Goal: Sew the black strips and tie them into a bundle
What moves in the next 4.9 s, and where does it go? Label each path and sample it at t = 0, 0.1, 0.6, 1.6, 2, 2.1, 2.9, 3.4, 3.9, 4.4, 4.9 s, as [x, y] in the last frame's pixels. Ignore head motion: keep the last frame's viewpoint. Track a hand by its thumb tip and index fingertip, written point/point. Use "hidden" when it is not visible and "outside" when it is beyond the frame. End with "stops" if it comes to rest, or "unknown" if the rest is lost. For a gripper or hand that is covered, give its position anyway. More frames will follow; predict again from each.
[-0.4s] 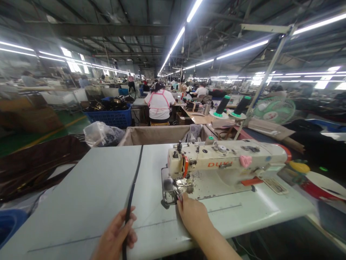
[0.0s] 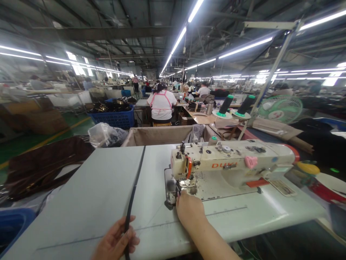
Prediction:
long black strip: [131, 201] [133, 202] [138, 204] [145, 211] [146, 211] [138, 215] [144, 217] [145, 220] [152, 219] [146, 219] [146, 220]
pink thread snips: [178, 192] [177, 190] [177, 210] [155, 229] [154, 228] [158, 223] [155, 230] [163, 228] [160, 230] [160, 226] [166, 219]
right hand: [181, 194]/[182, 198] [180, 193]/[180, 196] [180, 212]/[180, 218] [159, 236]/[159, 241] [159, 228]/[158, 234] [160, 225]/[159, 229] [157, 234]/[159, 242] [152, 234]/[155, 235] [150, 233]/[155, 240] [158, 226]/[164, 238] [166, 218]/[168, 229]

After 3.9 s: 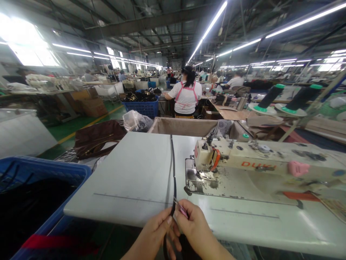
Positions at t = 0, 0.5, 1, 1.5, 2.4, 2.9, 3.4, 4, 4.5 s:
long black strip: [175, 199] [169, 197] [170, 198] [170, 191] [196, 193] [201, 191] [199, 188] [199, 185] [200, 185]
pink thread snips: [182, 209] [181, 207] [187, 203] [261, 179] stops
left hand: [174, 214]/[182, 215] [170, 208]/[177, 205] [172, 210]/[176, 204] [171, 204]/[170, 204] [196, 231]/[205, 209] [159, 175]/[159, 166] [194, 197]/[194, 176] [192, 195]/[191, 174] [194, 190]/[196, 176]
right hand: [173, 209]/[177, 216] [179, 206]/[183, 217] [187, 201]/[187, 212] [258, 184]/[256, 183] [209, 220]/[198, 206] [206, 210]/[199, 199] [204, 208]/[198, 196] [203, 202]/[197, 192] [203, 202]/[198, 192]

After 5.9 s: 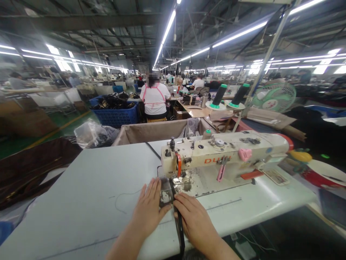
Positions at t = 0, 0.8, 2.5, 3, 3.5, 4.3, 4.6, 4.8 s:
long black strip: [174, 193] [174, 193] [173, 191] [174, 190] [176, 192] [144, 219] [131, 219] [130, 227]
pink thread snips: [221, 170] [221, 170] [221, 170] [221, 170] [221, 170] [222, 169] [182, 204] [162, 223]
left hand: [168, 202]/[161, 181] [165, 203]/[160, 182] [162, 173]/[165, 169] unknown
right hand: [177, 211]/[172, 202] [177, 211]/[171, 201] [174, 211]/[171, 199] [171, 211]/[171, 198] [182, 207]/[174, 197] [220, 173]/[215, 175] [185, 205]/[183, 213] [158, 224]/[166, 232]

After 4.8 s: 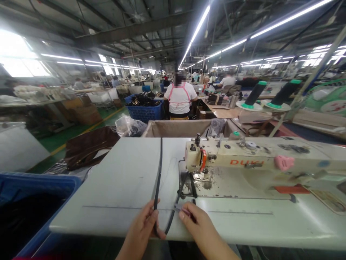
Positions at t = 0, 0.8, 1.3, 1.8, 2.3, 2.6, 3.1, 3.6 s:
long black strip: [156, 204] [157, 208] [154, 211] [161, 212] [158, 210] [194, 189] stops
pink thread snips: [182, 210] [168, 209] [168, 215] [170, 211] [182, 203] [193, 205] [237, 179] [246, 176]
left hand: [156, 209]/[159, 201] [162, 222]/[162, 212] [157, 216]/[162, 212] [161, 221]/[168, 212] [162, 222]/[163, 207] [136, 172]/[130, 157] [160, 189]/[160, 174] [140, 176]/[143, 166]
right hand: [179, 210]/[186, 219] [167, 208]/[172, 217] [167, 214]/[174, 222] [169, 211]/[175, 221] [180, 205]/[183, 217] [192, 206]/[194, 218] [236, 181]/[233, 179] [253, 158]/[254, 145]

